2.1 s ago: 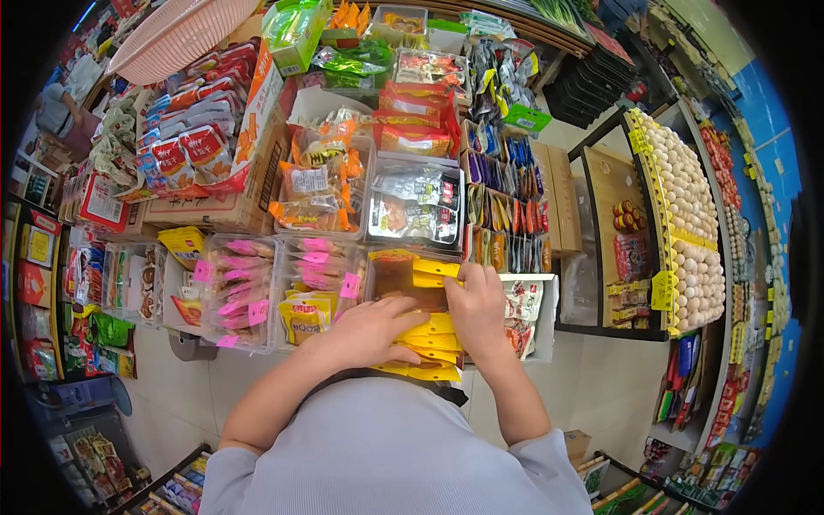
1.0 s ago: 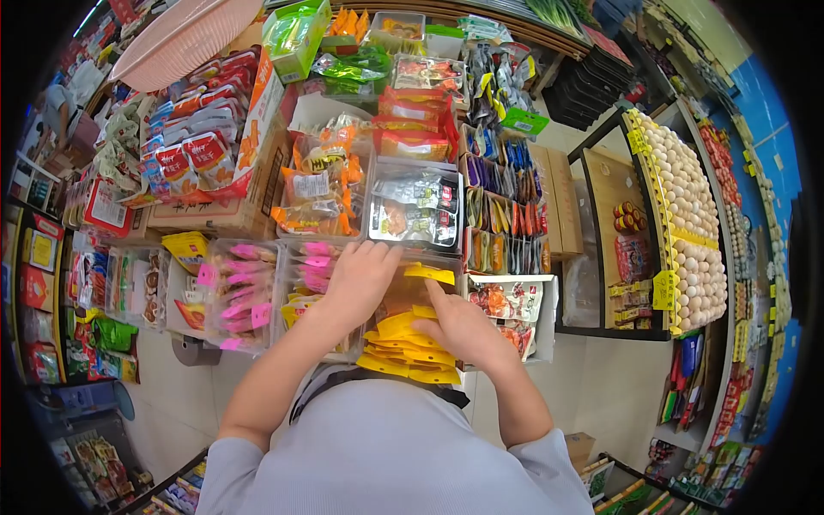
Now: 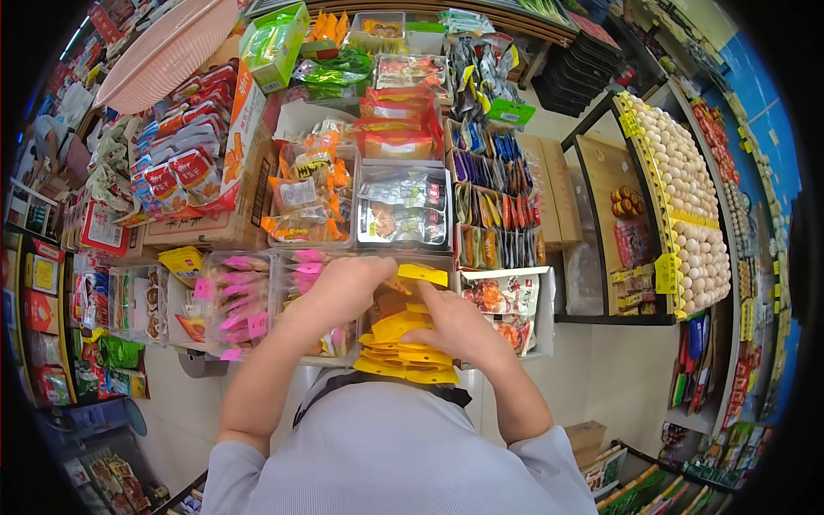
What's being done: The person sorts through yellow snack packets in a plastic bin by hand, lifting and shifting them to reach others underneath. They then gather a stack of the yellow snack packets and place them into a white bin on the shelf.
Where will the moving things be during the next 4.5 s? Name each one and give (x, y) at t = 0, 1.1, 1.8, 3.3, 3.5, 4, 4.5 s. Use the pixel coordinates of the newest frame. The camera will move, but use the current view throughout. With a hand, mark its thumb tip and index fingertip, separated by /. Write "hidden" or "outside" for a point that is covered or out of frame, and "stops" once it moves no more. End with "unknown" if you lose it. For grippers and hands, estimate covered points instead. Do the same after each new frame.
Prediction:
row of yellow-orange snack packets: (407, 330) (406, 324) (407, 321) (412, 317) (411, 307) (406, 310) (409, 302)
left hand: (371, 286)/(389, 272) (384, 278)/(382, 276) (380, 274)/(379, 273) (405, 328)/(414, 268) (401, 310)/(416, 255) (389, 358)/(396, 327) (395, 347)/(396, 305)
right hand: (407, 338)/(420, 287) (428, 297)/(432, 269) (437, 285)/(430, 277) (424, 315)/(429, 275) (425, 291)/(429, 256) (436, 391)/(439, 355) (442, 327)/(438, 300)

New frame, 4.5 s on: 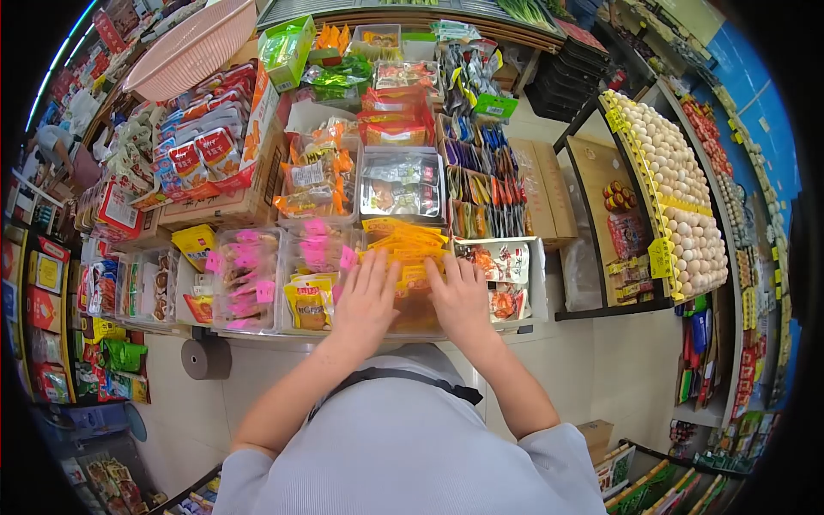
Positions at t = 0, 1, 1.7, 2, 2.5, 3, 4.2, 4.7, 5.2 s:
left hand: (394, 308)/(394, 263) (401, 302)/(398, 234) (396, 301)/(398, 226) (392, 294)/(398, 225) (415, 302)/(405, 217) (439, 300)/(434, 216) (344, 362)/(340, 347) (231, 400)/(225, 390) (197, 412)/(193, 406)
right hand: (438, 287)/(434, 261) (412, 294)/(416, 239) (418, 297)/(418, 231) (421, 292)/(414, 227) (431, 296)/(443, 213) (466, 299)/(501, 232) (382, 348)/(374, 333) (246, 388)/(231, 379) (191, 386)/(175, 375)

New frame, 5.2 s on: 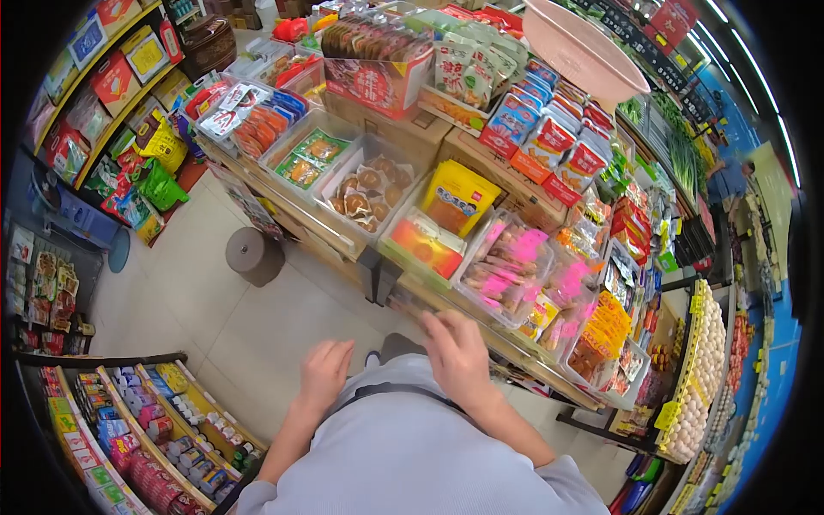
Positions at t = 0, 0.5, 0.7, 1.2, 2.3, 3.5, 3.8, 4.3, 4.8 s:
red and yellow snack packet: (426, 247) (426, 247) (438, 254) (453, 203) (440, 242) (436, 234) (437, 234) (448, 229) (448, 229)
small white snack packets: (436, 229) (436, 229) (436, 229) (436, 229) (455, 234) stops
left hand: (349, 353)/(350, 345) (426, 239)/(435, 227) (424, 246)/(425, 235) (429, 205)/(431, 196) (424, 240)/(432, 235) (426, 239)/(441, 226) (426, 241)/(435, 227) (436, 243)/(428, 237) (428, 223)/(428, 226)
right hand: (430, 339)/(430, 319) (424, 298)/(425, 280) (445, 279)/(447, 265) (482, 231)/(493, 214) (509, 256)/(520, 240) (483, 264)/(490, 250) (477, 263)/(483, 250) stops

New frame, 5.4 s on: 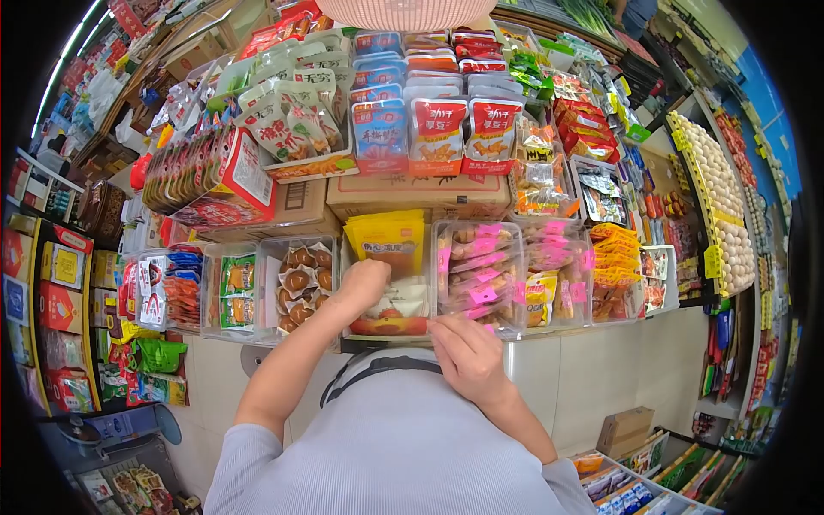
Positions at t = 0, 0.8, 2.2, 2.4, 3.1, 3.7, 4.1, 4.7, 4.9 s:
stack of yellow cartoon snack packets: (388, 241) (391, 239) (384, 298) (375, 351) (353, 345) (310, 325) (301, 343) (299, 336) (315, 337)
left hand: (378, 280)/(381, 281) (374, 246)/(365, 213) (308, 306)/(337, 287) (306, 326)/(328, 312) (312, 305)/(306, 260) (304, 351)/(306, 319) (287, 373)/(302, 331) (270, 346)/(292, 315) (277, 351)/(305, 319)
right hand: (438, 339)/(435, 323) (436, 346)/(433, 330) (387, 358)/(445, 246) (382, 378)/(402, 281) (369, 382)/(356, 330) (326, 369)/(353, 300) (331, 393)/(336, 319) (335, 403)/(320, 321) (330, 404)/(318, 288)

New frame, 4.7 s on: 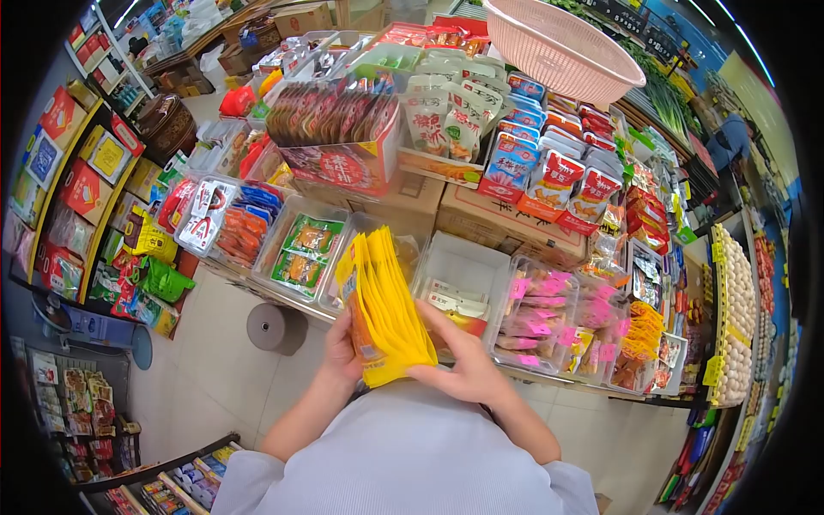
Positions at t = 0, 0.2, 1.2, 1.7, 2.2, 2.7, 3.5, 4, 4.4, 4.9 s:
stack of yellow cartoon snack packets: (384, 309) (394, 316) (412, 326) (413, 321) (414, 314) (416, 314) (374, 305) (406, 321) (457, 341) (437, 334)
left hand: (344, 310)/(372, 290) (354, 316)/(390, 297) (361, 318)/(407, 298) (357, 311)/(411, 296) (371, 300)/(413, 291) (363, 306)/(416, 286) (371, 267)/(404, 286) (378, 285)/(422, 298) (419, 305)/(462, 297) (419, 297)/(450, 306)
right hand: (408, 380)/(420, 301) (433, 373)/(458, 267) (406, 390)/(442, 263) (400, 357)/(449, 256) (406, 343)/(463, 253) (433, 289)/(467, 246) (420, 260)/(441, 225) (455, 252)/(417, 228) (481, 290)/(460, 244) (460, 280)/(455, 240)

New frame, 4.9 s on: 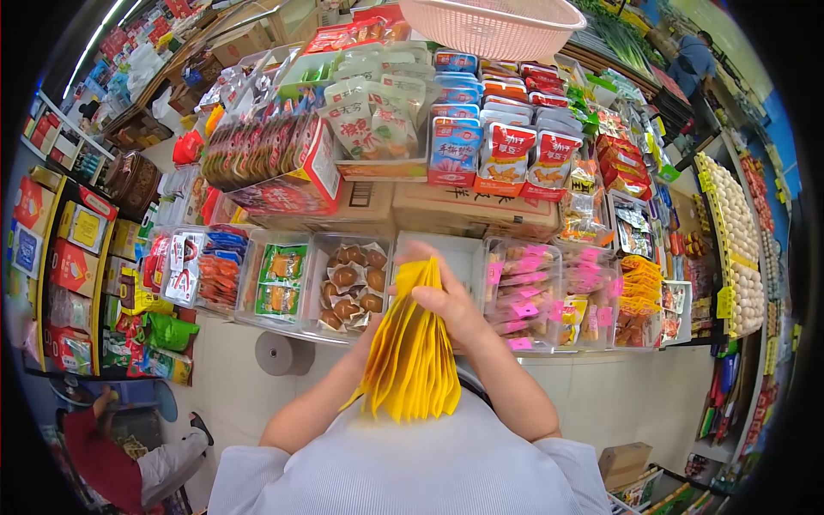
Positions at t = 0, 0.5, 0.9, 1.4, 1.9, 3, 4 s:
stack of yellow cartoon snack packets: (412, 342) (356, 306) (331, 314) (343, 315) (358, 315) (351, 316) (305, 319)
red and yellow snack packet: hidden hidden (443, 324) (443, 324) (443, 324) (443, 324) (416, 323)
small white snack packets: hidden hidden (441, 300) (441, 300) (441, 300) (441, 300) (418, 294)
left hand: (388, 307)/(425, 307) (320, 291)/(367, 273) (319, 311)/(327, 287) (327, 313)/(336, 288) (343, 317)/(341, 287) (337, 311)/(340, 292) (265, 323)/(312, 305)
right hand: (415, 290)/(409, 244) (354, 303)/(397, 256) (319, 333)/(380, 274) (342, 330)/(379, 276) (358, 329)/(389, 281) (353, 327)/(385, 276) (421, 326)/(432, 281)

